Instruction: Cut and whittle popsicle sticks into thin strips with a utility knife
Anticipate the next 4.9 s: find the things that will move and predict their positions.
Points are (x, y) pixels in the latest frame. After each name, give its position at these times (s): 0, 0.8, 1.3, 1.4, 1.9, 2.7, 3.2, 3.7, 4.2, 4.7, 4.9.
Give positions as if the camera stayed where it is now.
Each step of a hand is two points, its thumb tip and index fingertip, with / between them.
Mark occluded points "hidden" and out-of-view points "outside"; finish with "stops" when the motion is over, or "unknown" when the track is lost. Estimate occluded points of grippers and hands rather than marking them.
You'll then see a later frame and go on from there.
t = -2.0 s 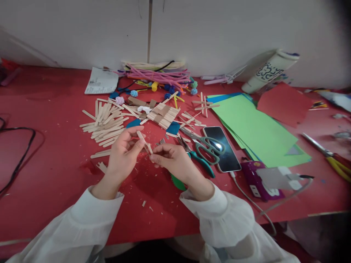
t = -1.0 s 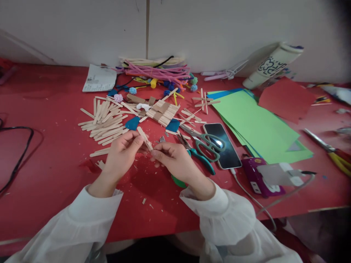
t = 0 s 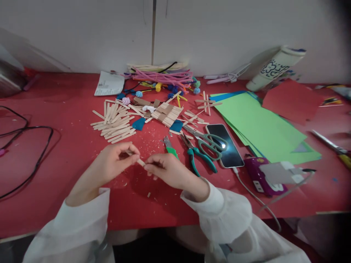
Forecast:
short split wooden stick: (139, 161) (127, 161) (123, 171) (119, 171) (119, 171) (119, 171) (119, 171) (119, 171) hidden hidden hidden
wooden popsicle stick: hidden (124, 145) (124, 145) (124, 145) (131, 143) (155, 136) (163, 144) (133, 134) (143, 145) (161, 152) (159, 151)
green utility knife: (173, 153) (173, 153) (173, 153) (173, 153) (173, 153) (181, 148) (180, 146) (196, 137) (184, 145) (180, 144) (181, 144)
left hand: (140, 155)/(137, 157) (126, 163)/(121, 167) (124, 165)/(121, 167) (118, 156)/(116, 156) (129, 149)/(124, 152) (149, 140)/(149, 141) (157, 146)/(158, 146) (134, 138)/(132, 140) (140, 150)/(137, 155) (158, 151)/(156, 157) (154, 153)/(155, 154)
right hand: (145, 167)/(146, 173) (158, 154)/(158, 153) (157, 154)/(156, 153) (160, 152)/(161, 151) (170, 156)/(175, 145) (174, 133)/(174, 134) (169, 139)/(173, 131) (185, 131)/(189, 121) (174, 139)/(174, 131) (168, 143)/(173, 137) (173, 142)/(173, 131)

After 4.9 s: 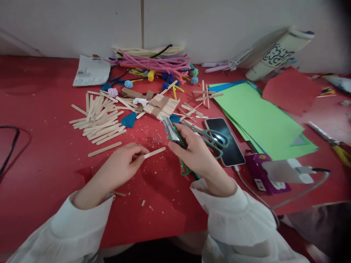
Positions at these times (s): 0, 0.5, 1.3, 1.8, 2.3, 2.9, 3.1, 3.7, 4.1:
wooden popsicle stick: (153, 153) (154, 155) (155, 156) (151, 159) (149, 161) (152, 164) (154, 164) (149, 167) (151, 167)
green utility knife: (179, 145) (182, 150) (243, 134) (194, 153) (182, 171) (210, 154) (204, 156) (189, 177) (216, 181)
left hand: (147, 156)/(149, 156) (143, 158)/(143, 160) (144, 160)/(144, 162) (140, 159)/(137, 157) (140, 161)/(142, 162) (134, 155)/(138, 156) (140, 161)/(140, 162) (142, 166)/(143, 167) (139, 161)/(139, 164)
right hand: (169, 143)/(168, 129) (176, 151)/(171, 127) (209, 142)/(214, 113) (170, 149)/(168, 143) (155, 166)/(150, 165) (169, 149)/(165, 145) (166, 152)/(162, 148) (156, 169)/(153, 162) (167, 162)/(168, 160)

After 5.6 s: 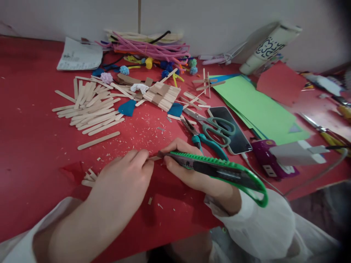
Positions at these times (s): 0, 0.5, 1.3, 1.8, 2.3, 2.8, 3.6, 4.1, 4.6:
wooden popsicle stick: (155, 158) (157, 157) (157, 157) (155, 148) (165, 143) (159, 132) (169, 127) (132, 148) (109, 165)
wooden popsicle stick: (99, 140) (99, 140) (99, 140) (99, 140) (99, 140) (99, 140) (99, 140) (99, 140) (115, 138)
green utility knife: (214, 170) (218, 172) (218, 176) (185, 167) (186, 174) stops
left hand: (135, 171)/(146, 169) (138, 179)/(151, 163) (139, 175)/(150, 167) (137, 149)/(134, 152) (156, 149)/(154, 151) (147, 139)/(140, 152) (151, 117)/(140, 129) (100, 130)/(93, 129) (107, 144)/(103, 146)
right hand: (166, 159)/(164, 156) (167, 157)/(164, 156) (167, 158)/(166, 156) (189, 140)/(173, 132) (178, 129)/(178, 144) (201, 147)/(200, 138) (188, 120)/(181, 133) (152, 133)/(155, 145) (133, 145)/(135, 161)

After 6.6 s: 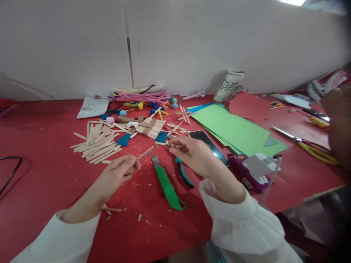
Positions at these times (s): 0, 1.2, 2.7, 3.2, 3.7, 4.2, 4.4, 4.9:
wooden popsicle stick: (143, 155) (130, 134) (131, 142) (128, 137) (128, 138) (129, 140) stops
teal-handled pliers: (180, 164) (164, 161) (151, 170) (155, 166) stops
left hand: (136, 157)/(135, 171) (128, 142)/(130, 145) (134, 149)/(134, 155) (121, 146)/(123, 148) (121, 146)/(125, 146) (121, 147)/(127, 144) (121, 147)/(127, 145) (99, 130)/(119, 140)
right hand: (171, 150)/(168, 147) (163, 155)/(160, 155) (143, 189)/(142, 159) (158, 186)/(154, 177) (158, 189)/(153, 181) (158, 190)/(153, 182) (158, 189)/(153, 182) (159, 186)/(155, 180)

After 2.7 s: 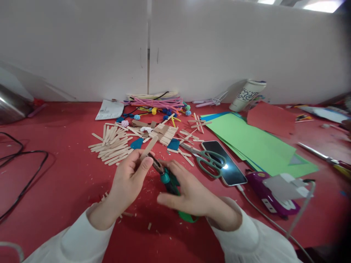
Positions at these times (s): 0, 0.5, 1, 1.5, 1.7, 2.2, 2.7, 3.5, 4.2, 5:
left hand: (152, 156)/(150, 161) (139, 152)/(140, 153) (139, 152)/(142, 152) (139, 152)/(144, 149) (139, 153)/(144, 150) (121, 135)/(136, 145) (129, 139)/(137, 148) (142, 153)/(144, 160) (141, 153)/(142, 165) (141, 153)/(143, 163)
right hand: (157, 197)/(157, 165) (171, 195)/(168, 185) (171, 198)/(166, 189) (172, 199)/(167, 190) (172, 198)/(167, 190) (172, 196)/(169, 188) (173, 192)/(170, 184) (174, 196)/(165, 182) (175, 197)/(168, 188) (175, 196)/(163, 179)

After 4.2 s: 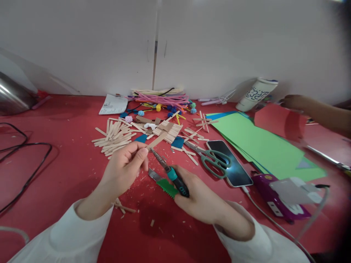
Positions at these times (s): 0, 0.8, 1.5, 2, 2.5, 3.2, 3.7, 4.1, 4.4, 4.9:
wooden popsicle stick: (154, 143) (155, 142) (163, 134) (162, 133) (157, 138) (156, 142) stops
teal-handled pliers: (172, 174) (173, 174) (179, 164) (178, 164) (176, 167) (171, 172) stops
left hand: (146, 149)/(146, 161) (146, 149)/(148, 160) (143, 138)/(147, 149) (151, 147)/(151, 153) (145, 145)/(147, 153) (146, 148)/(147, 152) (146, 149)/(148, 155) (146, 149)/(148, 157) (147, 150)/(148, 158) (147, 147)/(144, 162)
right hand: (179, 195)/(173, 186) (179, 194)/(167, 177) (179, 184)/(178, 175) (176, 182)/(174, 172) (174, 184)/(175, 176) (173, 184)/(173, 180) (177, 190)/(171, 178) (177, 189)/(172, 177) (175, 190)/(176, 183) (175, 188)/(178, 182)

